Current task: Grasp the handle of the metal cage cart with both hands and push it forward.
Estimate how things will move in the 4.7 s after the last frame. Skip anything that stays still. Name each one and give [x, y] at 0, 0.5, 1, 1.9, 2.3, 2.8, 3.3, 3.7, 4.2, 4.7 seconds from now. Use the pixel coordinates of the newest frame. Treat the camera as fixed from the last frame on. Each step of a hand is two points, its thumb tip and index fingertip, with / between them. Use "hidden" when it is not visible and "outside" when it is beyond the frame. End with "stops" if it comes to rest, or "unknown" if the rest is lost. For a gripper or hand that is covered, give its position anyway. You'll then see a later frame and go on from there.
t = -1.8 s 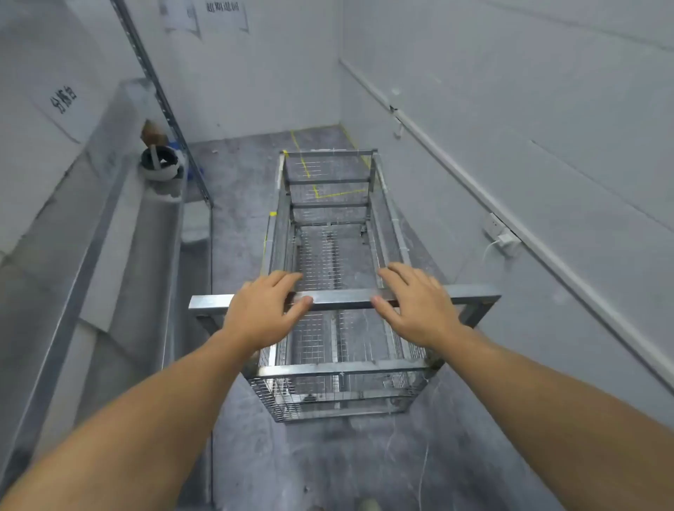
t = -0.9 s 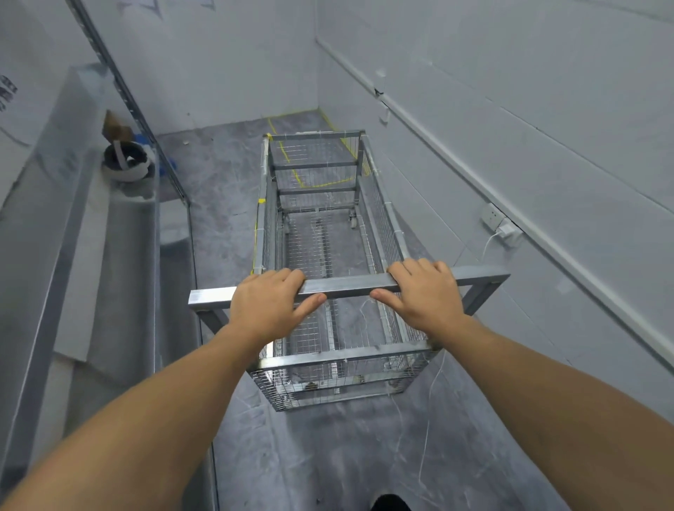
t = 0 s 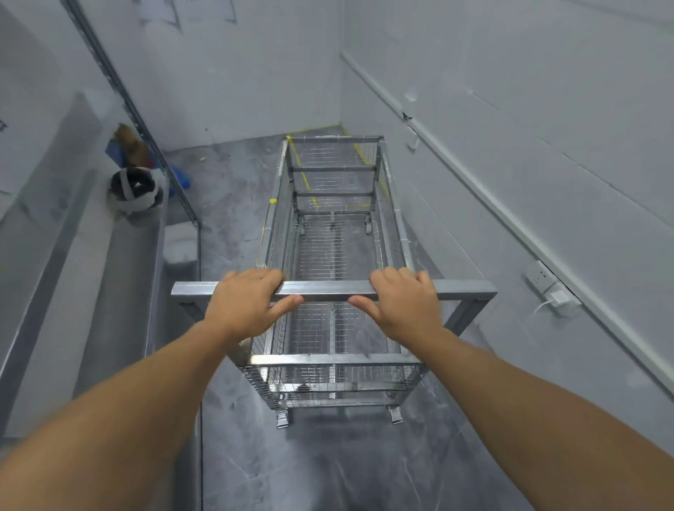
metal wire cage cart: [334, 276] [309, 200] [302, 153] [319, 95] [307, 83] [301, 81] [315, 80] [328, 77] [323, 65] [308, 53]
left hand: [301, 295]/[273, 294] [295, 211]/[275, 214] [294, 160]/[278, 163] [309, 99]/[296, 104] [296, 89]/[284, 94] [292, 81]/[282, 90] [309, 83]/[298, 88] [317, 82]/[305, 85] [315, 67]/[302, 73] [301, 55]/[291, 60]
right hand: [352, 295]/[379, 291] [334, 209]/[359, 214] [329, 163]/[349, 167] [335, 100]/[351, 106] [322, 93]/[338, 96] [317, 87]/[333, 92] [333, 84]/[347, 91] [341, 79]/[354, 87] [336, 67]/[348, 75] [320, 55]/[332, 61]

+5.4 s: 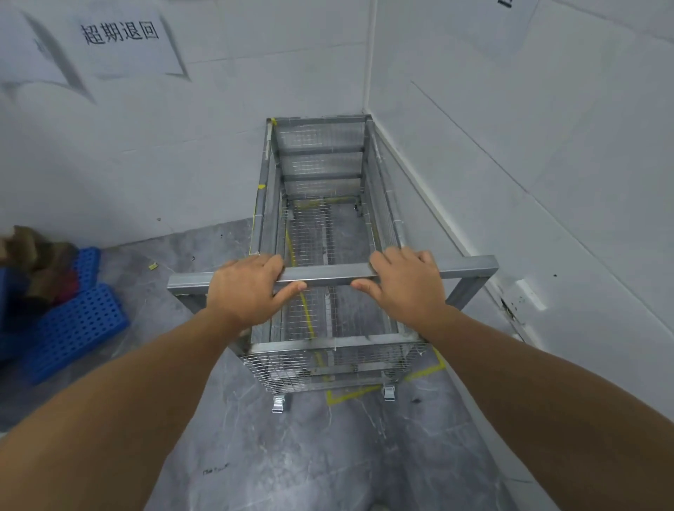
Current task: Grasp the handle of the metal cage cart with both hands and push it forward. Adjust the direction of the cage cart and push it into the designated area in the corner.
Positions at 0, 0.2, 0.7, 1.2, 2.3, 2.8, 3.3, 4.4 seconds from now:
metal wire cage cart: [327, 260] [336, 253] [338, 258] [324, 262] [318, 263] [331, 260] [333, 262] [313, 263]

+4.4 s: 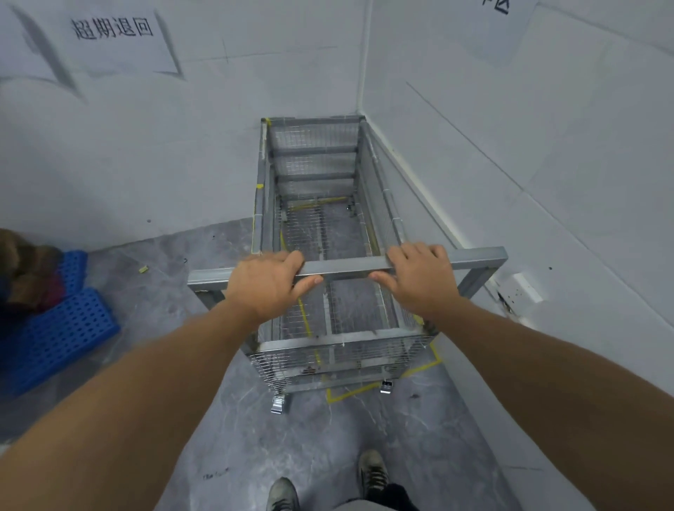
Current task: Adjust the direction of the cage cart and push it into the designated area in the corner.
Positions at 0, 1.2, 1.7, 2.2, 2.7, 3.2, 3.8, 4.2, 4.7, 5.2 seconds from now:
metal wire cage cart: [327, 258] [300, 263] [300, 261] [296, 257] [295, 257] [269, 252] [256, 249] [266, 242] [277, 242] [340, 231]
left hand: [319, 275]/[293, 272] [257, 282]/[233, 274] [259, 281]/[231, 276] [256, 282]/[230, 278] [257, 281]/[230, 278] [253, 283]/[242, 274] [234, 276]/[254, 260] [244, 274]/[259, 262] [266, 274]/[279, 262] [352, 259]/[357, 248]
right hand: [373, 269]/[398, 264] [283, 276]/[309, 264] [284, 275]/[309, 265] [282, 276]/[307, 263] [283, 275]/[309, 264] [285, 275]/[308, 264] [338, 253]/[384, 248] [362, 247]/[419, 262] [382, 245]/[436, 257] [449, 224]/[495, 228]

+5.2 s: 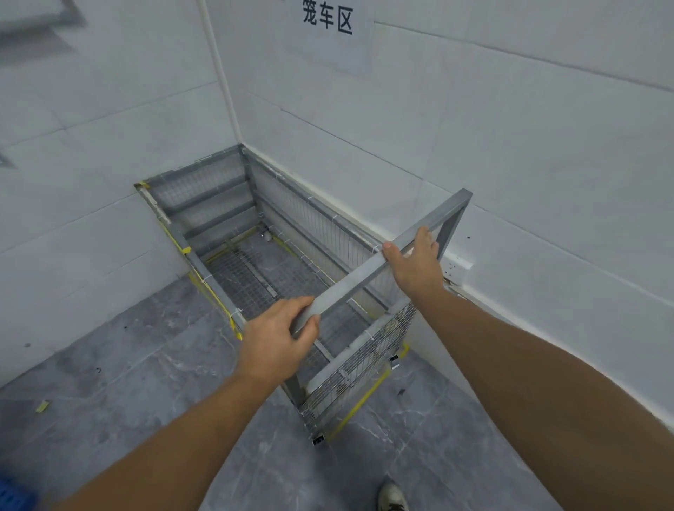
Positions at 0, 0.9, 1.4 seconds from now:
metal wire cage cart: [286, 287] [317, 267] [345, 264]
left hand: [314, 314]/[312, 299] [341, 282]/[335, 272] [368, 263]/[349, 259]
right hand: [385, 238]/[422, 226] [398, 214]/[421, 205] [400, 214]/[399, 219]

